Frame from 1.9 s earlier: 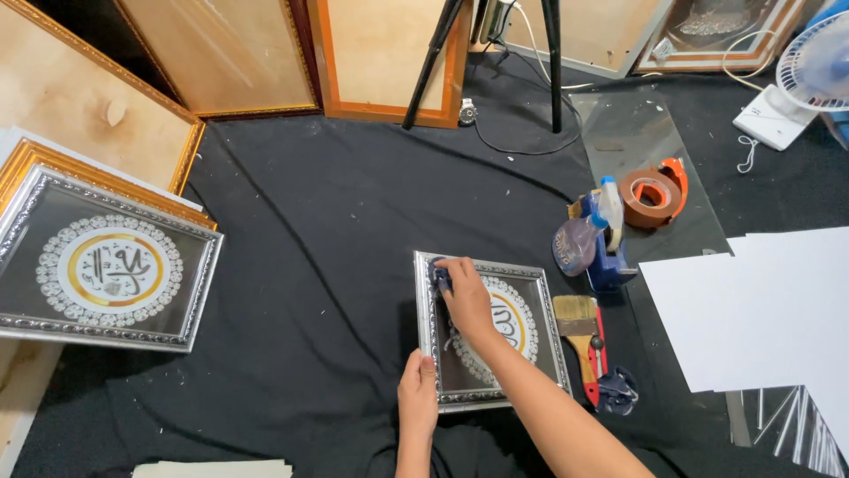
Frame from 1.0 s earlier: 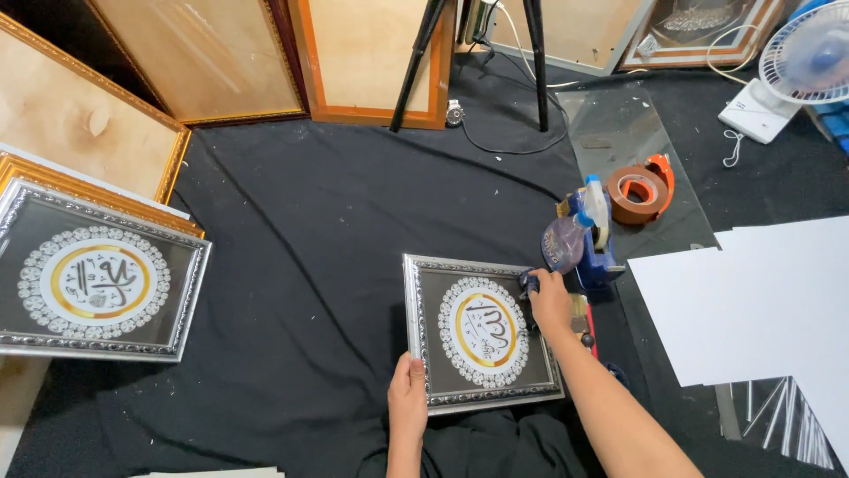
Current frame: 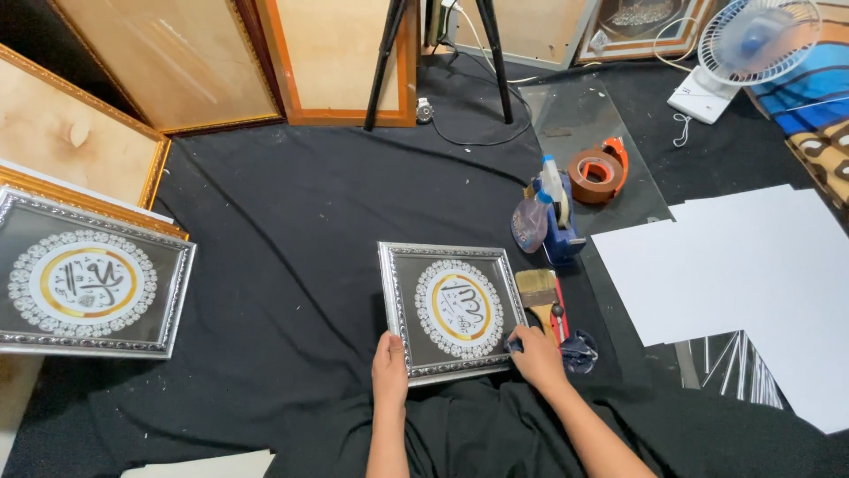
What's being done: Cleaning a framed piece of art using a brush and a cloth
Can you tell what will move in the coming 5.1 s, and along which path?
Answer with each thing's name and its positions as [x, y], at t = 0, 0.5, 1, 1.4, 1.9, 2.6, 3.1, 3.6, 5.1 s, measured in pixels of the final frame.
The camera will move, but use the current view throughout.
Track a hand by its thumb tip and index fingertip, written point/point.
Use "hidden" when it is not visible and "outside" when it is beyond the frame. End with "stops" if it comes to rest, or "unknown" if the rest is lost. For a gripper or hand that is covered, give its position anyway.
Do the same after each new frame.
dark blue cloth: [513, 345] [441, 355] [416, 334] [405, 264] [486, 263] [444, 290] [419, 318] [500, 322] [521, 347]
left hand: [393, 335]/[401, 332] [390, 331]/[397, 354] [391, 331]/[407, 344] [394, 327]/[403, 349] [395, 327]/[401, 352] [393, 329]/[399, 354] [395, 331]/[405, 347] [396, 331]/[400, 356] [397, 331]/[401, 357]
right hand: [518, 352]/[512, 343] [452, 368]/[440, 355] [418, 340]/[408, 324] [412, 275]/[399, 255] [493, 273]/[486, 251] [455, 307]/[443, 279] [421, 331]/[415, 308] [503, 330]/[499, 312] [532, 349]/[528, 335]

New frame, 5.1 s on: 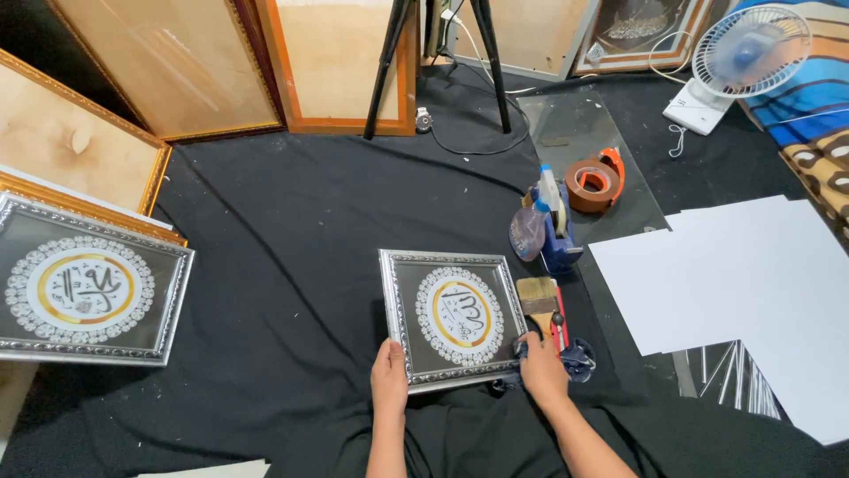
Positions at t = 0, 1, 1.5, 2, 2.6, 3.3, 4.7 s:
dark blue cloth: [517, 356] [407, 270] [489, 274] [513, 322] [475, 359] [501, 340] [497, 291]
left hand: [392, 340]/[397, 366] [399, 336]/[393, 362] [398, 337]/[397, 364] [398, 336]/[397, 362] [397, 340]/[393, 335] [395, 339]/[395, 365] [396, 339]/[406, 356]
right hand: [528, 358]/[523, 344] [411, 271]/[400, 254] [495, 280]/[492, 266] [516, 319]/[512, 307] [482, 365]/[472, 353] [511, 339]/[504, 321] [504, 297]/[501, 278]

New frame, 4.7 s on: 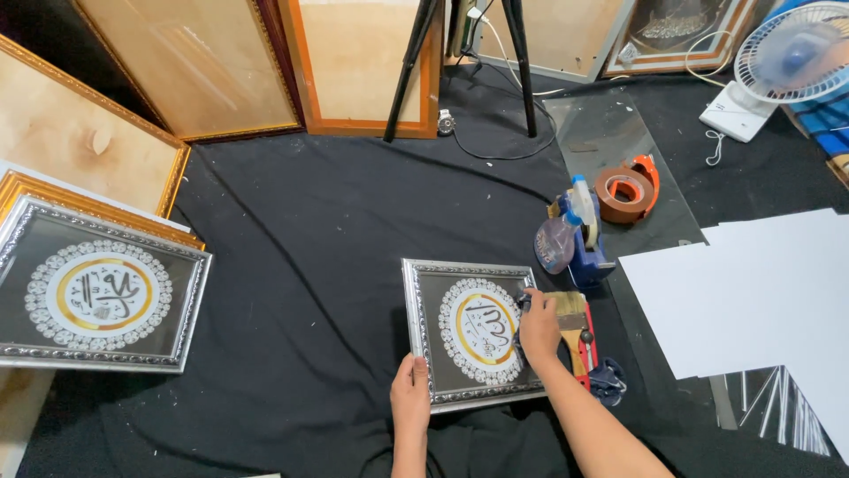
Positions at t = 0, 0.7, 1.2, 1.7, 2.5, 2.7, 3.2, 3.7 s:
dark blue cloth: [523, 305] [498, 282] [444, 341] [463, 323] [417, 290] [497, 278] [437, 325] [448, 348]
right hand: [530, 311]/[528, 291] [507, 301]/[503, 275] [447, 329]/[438, 318] [469, 353]/[458, 328] [423, 308]/[418, 295] [501, 293]/[498, 281] [446, 341]/[442, 330] [449, 364]/[447, 357]

